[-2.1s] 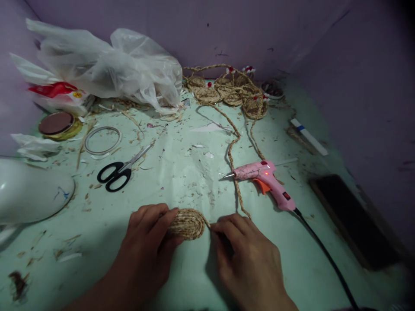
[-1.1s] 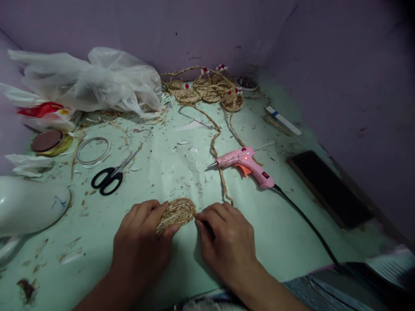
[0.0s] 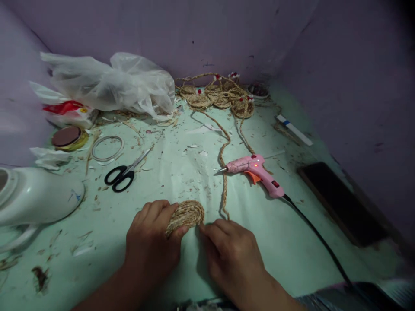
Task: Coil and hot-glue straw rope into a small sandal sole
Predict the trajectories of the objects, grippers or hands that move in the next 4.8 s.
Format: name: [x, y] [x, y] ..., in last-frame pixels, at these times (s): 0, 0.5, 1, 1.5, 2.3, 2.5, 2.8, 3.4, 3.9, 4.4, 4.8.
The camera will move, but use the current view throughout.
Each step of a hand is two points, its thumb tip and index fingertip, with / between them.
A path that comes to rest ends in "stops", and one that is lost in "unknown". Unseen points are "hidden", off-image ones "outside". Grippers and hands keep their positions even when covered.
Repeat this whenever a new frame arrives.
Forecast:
coiled straw sandal sole: [183, 217] [184, 217] [184, 216] [176, 221] [173, 216] [173, 216] [175, 211] [178, 209] [177, 209] [175, 211] [172, 222]
braided straw rope strand: [222, 159] [211, 158] [204, 154] [200, 158] [189, 157] [190, 156] [188, 156] [187, 155] [190, 159] [191, 161] [182, 130]
left hand: [181, 220]/[178, 207] [178, 224]/[180, 212] [179, 225]/[181, 212] [169, 239]/[172, 212] [168, 233]/[173, 231] [168, 230]/[174, 224] [167, 231]/[172, 228] [167, 233]/[170, 233] [168, 233]/[172, 225] [168, 233]/[173, 233] [165, 235]/[169, 208]
right hand: [211, 233]/[200, 236] [200, 231]/[186, 202] [197, 223]/[185, 204] [202, 225]/[193, 206] [176, 228]/[171, 230] [177, 227]/[172, 225] [175, 228]/[169, 219] [177, 232]/[169, 221] [180, 228]/[169, 222] [176, 230]/[168, 224] [193, 230]/[187, 214]

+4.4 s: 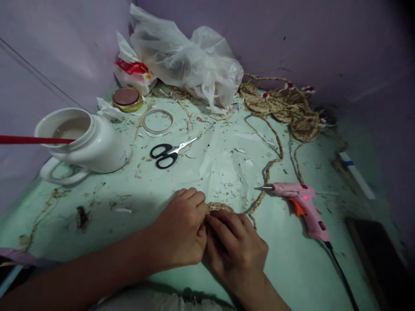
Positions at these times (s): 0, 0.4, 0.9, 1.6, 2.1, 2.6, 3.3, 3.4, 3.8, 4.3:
coiled straw sandal sole: [213, 208] [207, 217] [213, 219] [187, 213] [232, 204] [193, 145] [215, 187] [215, 189] [213, 186] [213, 190]
pink hot glue gun: [302, 195] [302, 195] [302, 195] [302, 195] [302, 195] [302, 195] [331, 188] [338, 187] [325, 192] [291, 192]
braided straw rope strand: [267, 171] [262, 146] stops
left hand: [200, 225]/[205, 227] [197, 227]/[205, 202] [202, 228]/[206, 213] [181, 217]/[183, 200] [226, 200]/[211, 174] [204, 148]/[196, 139] [221, 179]/[218, 176] [222, 180]/[217, 177] [221, 180]/[216, 178] [218, 184]/[215, 181]
right hand: [212, 227]/[206, 218] [239, 238]/[246, 224] [305, 245]/[314, 250] [295, 290]/[284, 305] [242, 206]/[235, 191] [268, 184]/[253, 169] unknown

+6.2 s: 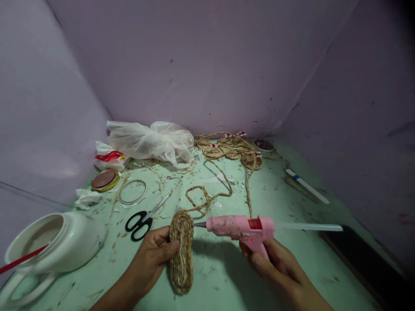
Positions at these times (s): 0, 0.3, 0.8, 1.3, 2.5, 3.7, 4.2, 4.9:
pink hot glue gun: [250, 231] [250, 232] [249, 230] [248, 232] [246, 236] [245, 240] [242, 245] [247, 239]
left hand: [183, 244]/[189, 237] [182, 244]/[189, 238] [183, 246]/[191, 238] [184, 246]/[189, 238] [183, 244]/[188, 232] [182, 242]/[183, 233] stops
right hand: [252, 250]/[241, 250] [252, 251]/[242, 253] [251, 250]/[239, 249] [250, 253]/[239, 255] [249, 256]/[241, 260] [246, 258]/[243, 263] [245, 264]/[243, 268] [252, 256]/[234, 257]

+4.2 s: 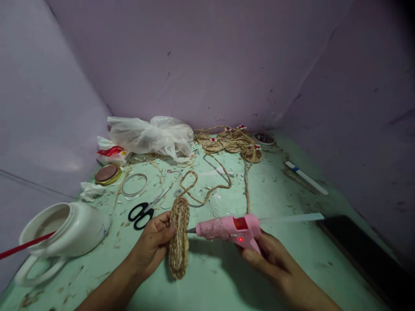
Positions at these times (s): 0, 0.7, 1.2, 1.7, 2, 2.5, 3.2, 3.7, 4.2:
coiled straw sandal sole: [179, 238] [179, 238] [179, 238] [179, 238] [178, 237] [178, 236] [178, 236] [179, 244] [175, 258]
pink hot glue gun: [238, 231] [243, 225] [239, 230] [239, 231] [239, 232] [239, 234] [242, 243] [261, 213] [275, 193]
left hand: [180, 227]/[181, 219] [180, 229]/[180, 221] [180, 228]/[180, 221] [180, 229]/[179, 222] [180, 228]/[179, 221] [180, 228]/[179, 221] [180, 229]/[179, 220] [180, 233]/[178, 227] [174, 245]/[177, 238]
right hand: [240, 248]/[239, 253] [247, 241]/[231, 242] [243, 244]/[230, 245] [243, 245]/[233, 248] [243, 245]/[239, 257] [245, 247]/[239, 255] [251, 253]/[246, 264] unknown

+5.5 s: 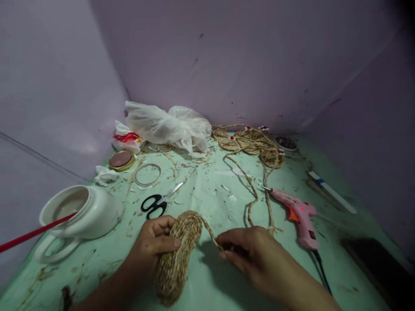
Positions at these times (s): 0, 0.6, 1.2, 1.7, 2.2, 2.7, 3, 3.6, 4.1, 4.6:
coiled straw sandal sole: hidden [191, 259] [204, 270] [203, 274] [204, 271] [204, 269] [204, 270] [199, 271] [199, 275] [205, 271]
braided straw rope strand: [250, 206] [248, 204] [249, 204] [249, 205] [248, 207] [247, 209] stops
right hand: [223, 253]/[222, 262] [218, 232]/[212, 237] [222, 237]/[213, 238] [218, 244]/[207, 244] [223, 256]/[207, 246] [222, 275]/[207, 258] [218, 276]/[205, 261] [212, 297]/[204, 260] [213, 292]/[204, 265] [218, 289]/[211, 252]

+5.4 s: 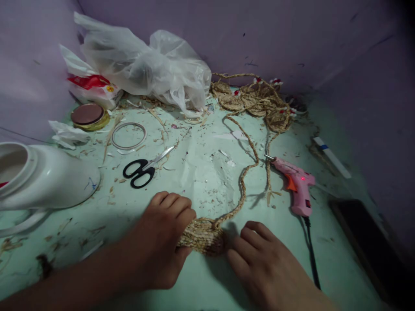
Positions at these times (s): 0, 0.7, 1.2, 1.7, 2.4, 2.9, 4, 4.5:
coiled straw sandal sole: [198, 235] [194, 235] [193, 223] [186, 225] [187, 226] [188, 228] [185, 224] [169, 224]
braided straw rope strand: [243, 176] [247, 194] [254, 167] stops
left hand: [185, 245]/[193, 229] [180, 244]/[187, 230] [178, 239]/[182, 224] [180, 236]/[184, 225] [182, 239]/[185, 225] [182, 240]/[185, 225] [181, 237]/[186, 225] [158, 223]/[164, 213]
right hand: [239, 249]/[235, 272] [255, 201]/[235, 197] [228, 219]/[214, 198] [195, 234]/[188, 211] [196, 238]/[188, 220] [195, 237]/[188, 213] [191, 242]/[183, 239] [191, 240]/[183, 235]

